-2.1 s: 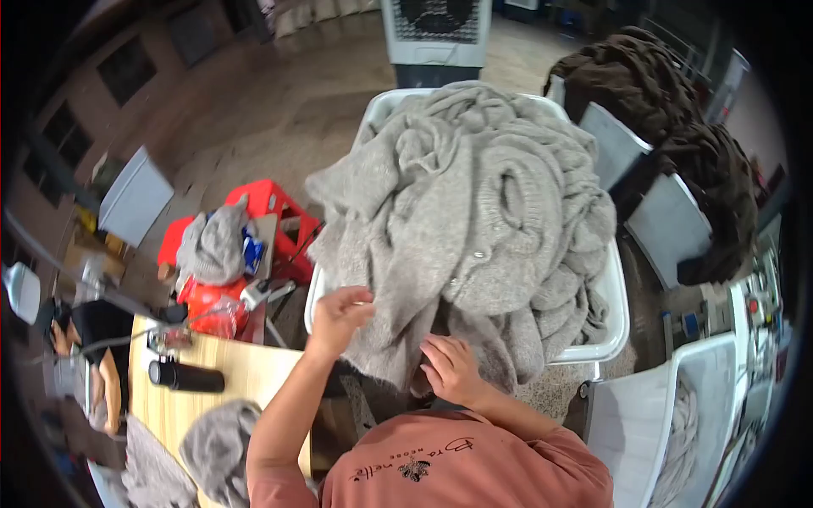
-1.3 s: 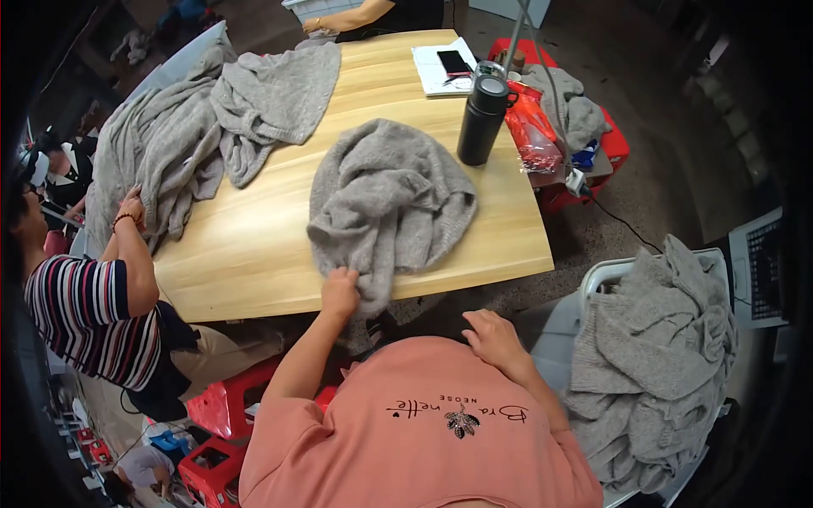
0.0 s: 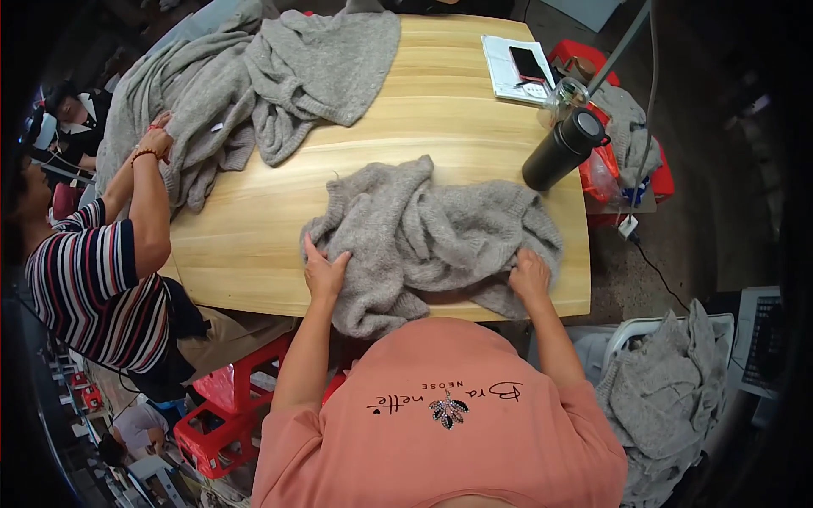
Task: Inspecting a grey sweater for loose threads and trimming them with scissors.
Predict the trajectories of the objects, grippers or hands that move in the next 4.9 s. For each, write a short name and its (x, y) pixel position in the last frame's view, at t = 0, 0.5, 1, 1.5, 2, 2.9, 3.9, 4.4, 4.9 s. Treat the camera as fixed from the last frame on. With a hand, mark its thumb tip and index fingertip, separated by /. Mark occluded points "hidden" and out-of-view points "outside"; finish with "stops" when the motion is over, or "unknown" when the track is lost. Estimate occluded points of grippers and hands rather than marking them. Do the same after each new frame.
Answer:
grey knit buttoned sweater: (419, 244) (377, 239) (238, 229) (189, 191) (125, 221) (170, 205) (94, 153) (44, 179) (60, 187)
left hand: (347, 254)/(308, 236) (341, 235)/(347, 231) (390, 437)/(377, 403) (268, 282)/(268, 267) (234, 255)/(239, 250) (268, 210)/(267, 199) (244, 203)/(247, 199) (257, 241)/(261, 236) (275, 241)/(282, 235)
right hand: (519, 269)/(519, 258) (467, 278)/(462, 247) (363, 257)/(335, 230) (415, 177)/(406, 164) (374, 295)/(378, 281) (362, 246)/(365, 220) (350, 258)/(343, 232) (287, 260)/(268, 246) (287, 254)/(272, 240)

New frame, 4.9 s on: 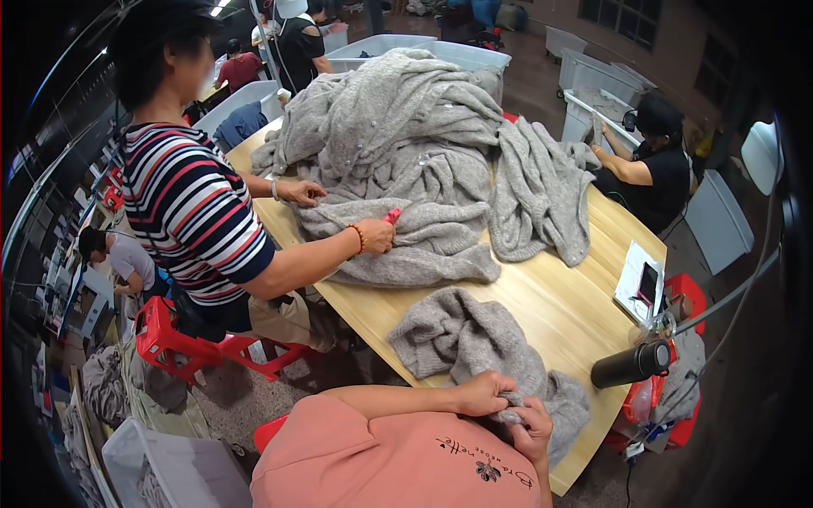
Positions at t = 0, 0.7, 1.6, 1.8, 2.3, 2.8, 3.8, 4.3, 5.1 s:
grey knit buttoned sweater: (485, 353) (490, 353) (491, 352) (488, 354) (496, 353) (509, 364) (511, 367) (517, 371) (562, 413)
left hand: (502, 404)/(509, 402) (513, 401)/(510, 404) (492, 393)/(499, 392) (492, 395)/(496, 394) (484, 371)/(495, 370) (494, 389)/(494, 389) (488, 361)/(493, 360) (495, 353)/(497, 354) (504, 384)/(507, 382)
right hand: (507, 421)/(508, 410) (516, 415)/(518, 405) (510, 401)/(509, 395) (506, 405)/(504, 400) (543, 393)/(546, 383) (509, 391)/(508, 390) (509, 401)/(519, 388) (542, 407)/(545, 397) (509, 398)/(509, 393)

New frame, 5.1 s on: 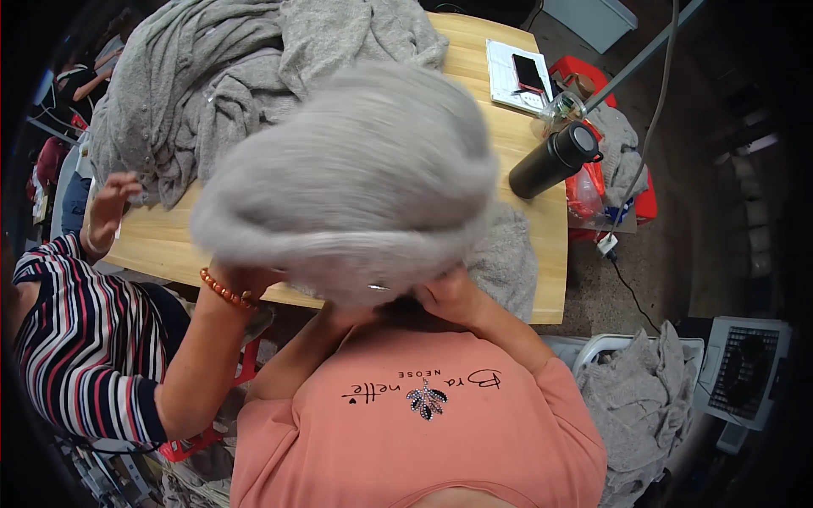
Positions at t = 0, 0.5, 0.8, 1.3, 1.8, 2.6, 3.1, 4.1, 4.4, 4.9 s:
grey knit buttoned sweater: (489, 260) (406, 254) (407, 254) (405, 256) (407, 253) (411, 263) (413, 251) (406, 255) stops
left hand: (395, 265)/(398, 261) (389, 279)/(394, 272) (391, 274)/(394, 270) (392, 271)/(391, 269) (392, 271)/(398, 264) (406, 261)/(400, 222) (432, 261)/(432, 263) (398, 244)/(404, 240) (386, 249)/(391, 240) (396, 249)/(397, 247)
right hand: (415, 276)/(409, 271) (409, 284)/(404, 273) (409, 281)/(406, 278) (412, 282)/(418, 283) (412, 268)/(409, 261) (510, 263)/(506, 252) (485, 266)/(482, 244) (452, 276)/(453, 258) (443, 279)/(442, 257) (468, 283)/(457, 277)

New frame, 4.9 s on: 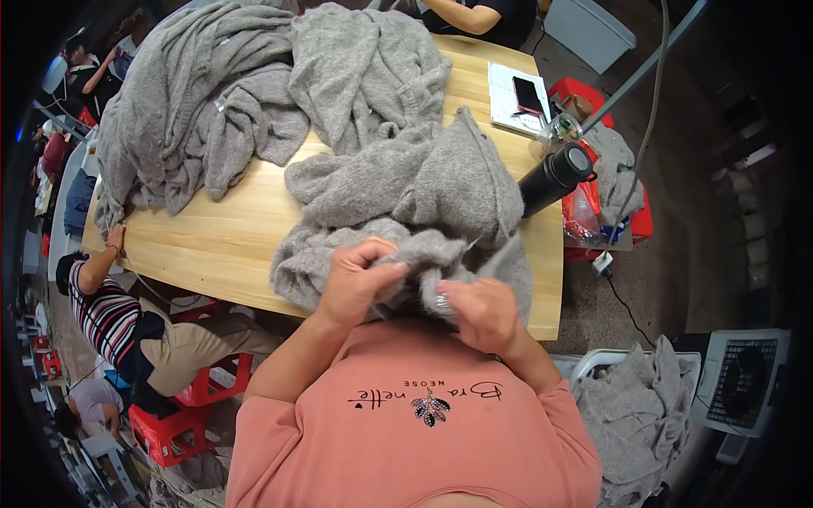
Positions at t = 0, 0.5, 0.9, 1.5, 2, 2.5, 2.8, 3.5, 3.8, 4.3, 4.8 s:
grey knit buttoned sweater: (404, 267) (370, 269) (355, 272) (387, 267) (392, 266) (400, 264) stops
left hand: (394, 261)/(395, 259) (418, 274)/(423, 276) (422, 279)/(427, 274) (412, 279)/(414, 275) (412, 278)/(412, 272) (412, 286)/(410, 280) (412, 288)/(409, 288) (376, 270)/(376, 266) (387, 266)/(389, 265) (417, 284)/(421, 287) (409, 287)/(412, 277)
right hand: (464, 296)/(453, 288) (433, 285)/(428, 278) (435, 279)/(427, 274) (429, 288)/(427, 281) (441, 269)/(443, 269) (424, 284)/(424, 279) (418, 291)/(420, 289) (453, 286)/(447, 276) (472, 285)/(465, 280) (429, 297)/(427, 291) (430, 291)/(419, 277)

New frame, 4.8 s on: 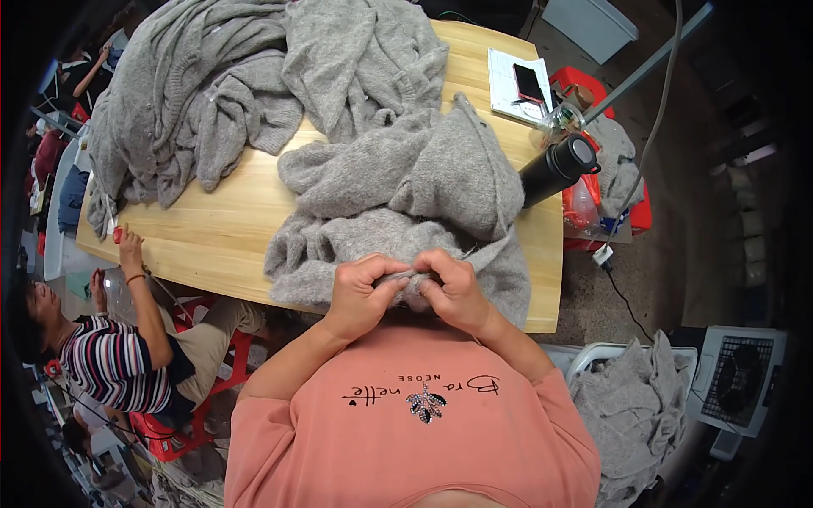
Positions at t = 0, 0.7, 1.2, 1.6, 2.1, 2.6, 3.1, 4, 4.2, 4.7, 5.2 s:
grey knit buttoned sweater: (398, 260) (399, 258) (398, 259) (399, 262) (402, 265) (400, 274) (427, 285) (674, 474) (623, 416) stops
grey knit buttoned sweater: (412, 170) (412, 170) (412, 170) (412, 170) (412, 170) (412, 170) (412, 170) (412, 170) (412, 170) (437, 170) (412, 235)
left hand: (404, 281)/(406, 271) (410, 278)/(413, 275) (418, 295)/(416, 279) (405, 292)/(414, 281) (393, 291)/(400, 286) (373, 281)/(359, 235) (404, 293)/(413, 264) unknown
right hand: (425, 284)/(414, 271) (423, 274)/(425, 269) (432, 284)/(436, 270) (431, 293)/(432, 284) (436, 292)/(436, 288) (453, 301)/(451, 291) (410, 325)/(408, 299) (496, 392)/(494, 386) (498, 395)/(496, 390) (454, 344)/(452, 340) (430, 253)/(452, 223)

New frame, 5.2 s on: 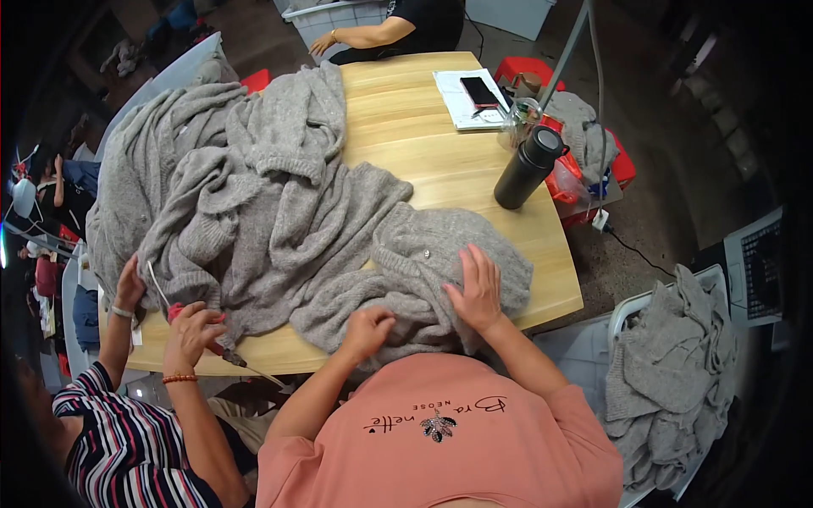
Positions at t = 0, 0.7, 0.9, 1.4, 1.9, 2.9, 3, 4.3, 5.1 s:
grey knit buttoned sweater: (426, 279) (443, 281) (431, 259) (429, 284) (432, 278) (435, 277) (435, 277) (430, 274) (425, 278)
left hand: (393, 324)/(390, 318) (398, 254)/(393, 252) (344, 180)/(352, 168) (360, 263)/(331, 257) (365, 256)/(351, 238) (434, 311)/(432, 301) (435, 310)/(434, 301) (424, 308)/(431, 295) (417, 300)/(418, 290)
right hand: (449, 288)/(459, 256) (533, 269)/(529, 269) (550, 273)/(545, 273) (541, 287)/(546, 282) (511, 242)/(521, 227) (452, 318)/(448, 310) (452, 317)/(447, 309) (447, 305)/(438, 294) (469, 268)/(464, 261)

